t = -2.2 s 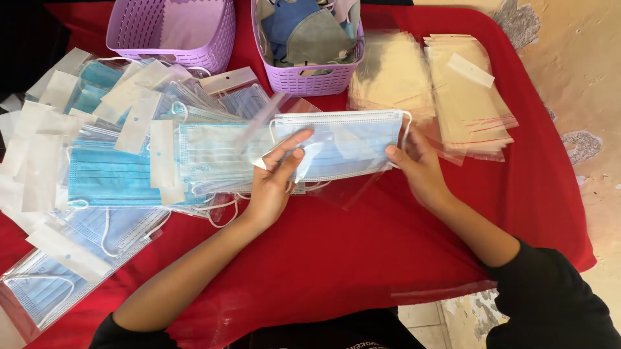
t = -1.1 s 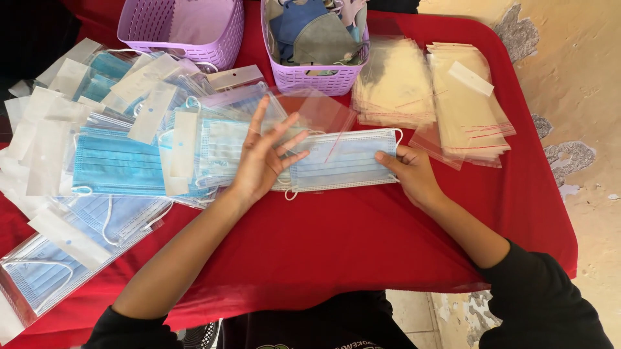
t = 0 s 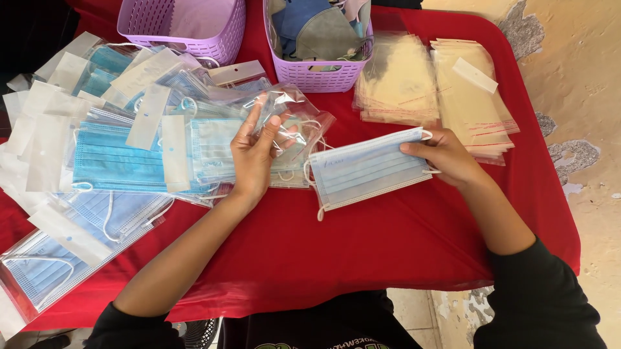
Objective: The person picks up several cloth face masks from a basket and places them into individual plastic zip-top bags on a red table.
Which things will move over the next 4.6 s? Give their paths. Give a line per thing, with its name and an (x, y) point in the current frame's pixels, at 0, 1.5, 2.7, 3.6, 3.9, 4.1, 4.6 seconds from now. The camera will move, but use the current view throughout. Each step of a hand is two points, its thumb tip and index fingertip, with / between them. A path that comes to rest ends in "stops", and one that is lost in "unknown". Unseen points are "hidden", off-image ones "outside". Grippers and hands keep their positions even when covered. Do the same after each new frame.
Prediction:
light blue surgical mask: (369, 169) (361, 137) (346, 137) (336, 151) (340, 145) (346, 130) (339, 146)
clear bag with white header: (286, 121) (268, 106) (295, 117) (316, 147) (320, 138) (328, 122) (322, 141)
left hand: (276, 117)/(260, 94) (298, 137)/(283, 106) (323, 158)/(329, 151) (352, 174)/(351, 157) (340, 165)/(343, 153) (350, 193)/(355, 179) (344, 186)/(353, 181)
right hand: (400, 148)/(397, 139) (400, 136)/(400, 129) (383, 150)/(379, 146) (374, 160)/(370, 155) (377, 154)/(372, 149) (386, 146)/(379, 144) (378, 159)/(370, 157)

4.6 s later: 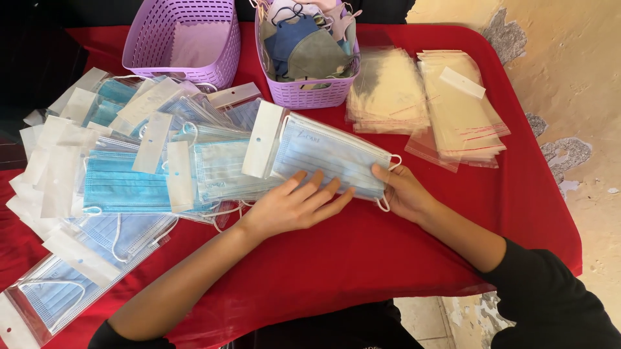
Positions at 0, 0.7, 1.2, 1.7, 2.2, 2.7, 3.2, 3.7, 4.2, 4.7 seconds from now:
light blue surgical mask: (332, 158) (177, 129) (188, 115) stops
clear bag with white header: (315, 154) (167, 131) (182, 116) stops
gray cloth mask: (317, 56) (317, 56) (317, 56) (324, 59) (336, 92) (340, 146) (320, 138) (322, 130) (327, 133) (336, 134)
small clear plastic bag: hidden hidden hidden hidden hidden hidden hidden (388, 91) (375, 108) (331, 133)
left hand: (337, 197)/(345, 192) (186, 165)/(191, 143) (279, 95)/(285, 90) (306, 76)/(290, 48) (314, 99)/(314, 95) (317, 146)/(319, 140) (309, 148)/(305, 136) (307, 141)/(305, 122) (311, 146)/(327, 140) (321, 149)/(325, 140)
right hand: (373, 168)/(365, 166) (363, 176)/(353, 165) (353, 202)/(338, 175) (355, 206)/(340, 181) (353, 202)/(341, 182) (352, 179)/(347, 179) (353, 165)/(341, 164) (405, 121)/(406, 103) (375, 143)/(374, 138) (393, 131)/(394, 108)

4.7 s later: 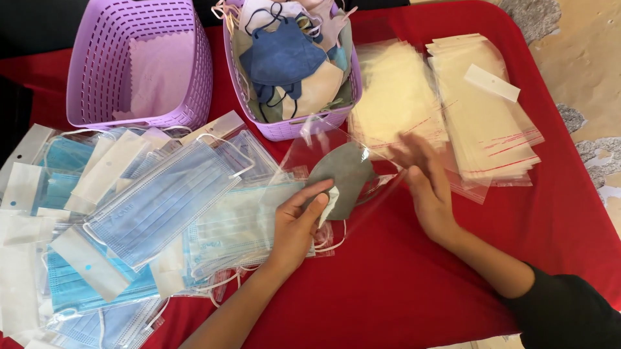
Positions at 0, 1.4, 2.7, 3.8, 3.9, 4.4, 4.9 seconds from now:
gray cloth mask: (342, 177) (371, 181) (389, 163) (384, 205) (384, 204) (388, 186) (378, 193)
small clear plastic bag: (335, 174) (286, 175) (354, 210) (355, 239) (355, 241) (341, 195) (339, 190)
left hand: (325, 199)/(329, 183) (310, 192)/(306, 169) (336, 204)/(335, 193) (340, 203)/(352, 196) (340, 206)/(353, 199) (331, 203)/(315, 160) (337, 206)/(309, 155)
right hand: (412, 168)/(409, 136) (387, 179)/(391, 150) (403, 165)/(402, 148) (389, 202)/(377, 152) (384, 199)/(375, 159) (397, 182)/(399, 153) (381, 186)/(384, 176)

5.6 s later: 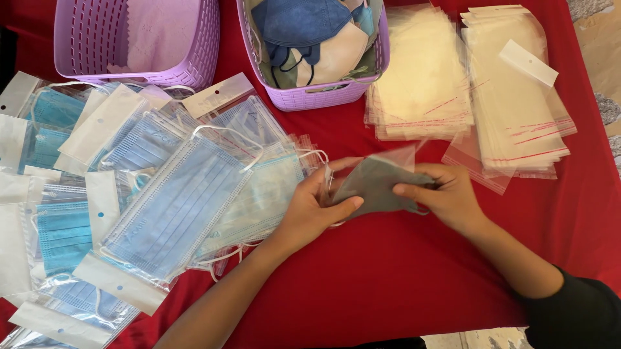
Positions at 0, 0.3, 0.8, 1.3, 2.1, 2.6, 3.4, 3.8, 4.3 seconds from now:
gray cloth mask: (376, 186) (382, 178) (369, 192) (245, 126) (242, 132) stops
small clear plastic bag: (369, 179) (362, 176) (370, 187) (249, 127) (257, 134) stops
navy blue cloth mask: (302, 20) (302, 20) (302, 20) (302, 20) (304, 9) outside (353, 186) (359, 190) (347, 179)
small clear plastic bag: hidden hidden hidden hidden hidden hidden (419, 76) (425, 102) (332, 155)
left hand: (362, 204)/(358, 156) (345, 183)/(327, 142) (351, 192)/(355, 172) (219, 135)/(182, 85) (310, 57)/(305, 19) outside (342, 191)/(330, 150) (344, 189)/(351, 175) (331, 176)/(341, 168)
right hand: (401, 192)/(402, 176) (401, 184)/(403, 170) (384, 204)/(379, 200) (366, 199)/(357, 167) (368, 201)/(357, 170) (364, 201)/(353, 170) (435, 128)/(434, 104) (409, 162)/(408, 154) (373, 198)/(363, 182)

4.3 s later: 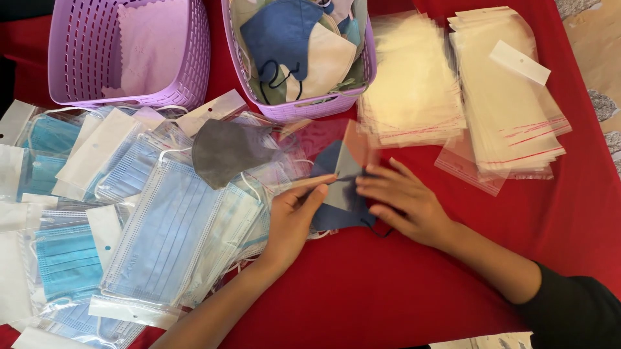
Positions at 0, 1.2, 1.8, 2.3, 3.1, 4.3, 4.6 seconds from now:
navy blue cloth mask: (340, 189) (391, 151) (368, 176) (363, 187) (390, 176) (369, 196) (368, 193)
small clear plastic bag: (325, 165) (306, 162) (309, 176) (324, 184) (333, 175) (347, 191) (349, 189)
left hand: (324, 186)/(334, 178) (305, 182)/(293, 150) (336, 197)/(319, 151) (367, 213)/(360, 179) (333, 199)/(317, 159) (339, 208)/(306, 161) (341, 205)/(291, 145)
right hand: (367, 206)/(357, 191) (413, 162)/(435, 129) (387, 181)/(386, 161) (381, 188)/(378, 170) (407, 162)/(411, 147) (391, 192)/(391, 178) (393, 182)/(393, 167)

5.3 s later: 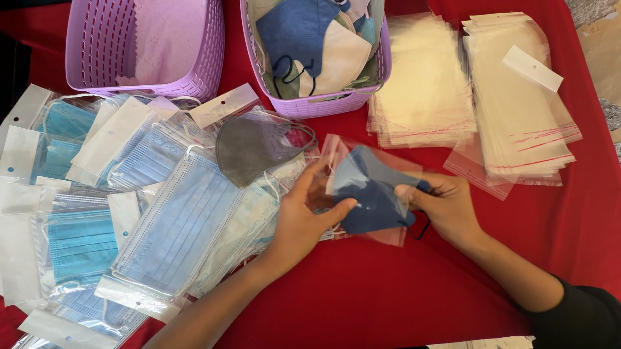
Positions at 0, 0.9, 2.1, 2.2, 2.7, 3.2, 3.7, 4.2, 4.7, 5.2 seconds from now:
navy blue cloth mask: (374, 192) (372, 195) (232, 170) (265, 174) stops
small clear plastic bag: (369, 190) (375, 193) (237, 165) (268, 157) stops
navy blue cloth mask: (296, 30) (296, 30) (296, 30) (296, 30) (306, 34) (311, 18) (352, 159) (359, 193) (356, 189) (350, 189)
small clear plastic bag: hidden hidden hidden hidden hidden hidden hidden (425, 80) (430, 106) (360, 189)
left hand: (357, 210)/(330, 157) (351, 196)/(340, 164) (196, 140)/(179, 107) (231, 122)/(223, 95) (290, 20)/outside (292, 17)/outside (318, 146)/(325, 130) (327, 193)/(341, 180) (333, 190)/(345, 175) (342, 182)/(343, 171)
right hand: (400, 191)/(398, 175) (389, 197)/(390, 183) (367, 225)/(357, 194) (367, 224)/(356, 196) (370, 222)/(357, 195) (372, 223)/(358, 194) (396, 185)/(386, 168) (440, 132)/(440, 114) (412, 173)/(413, 168) (380, 218)/(379, 220)

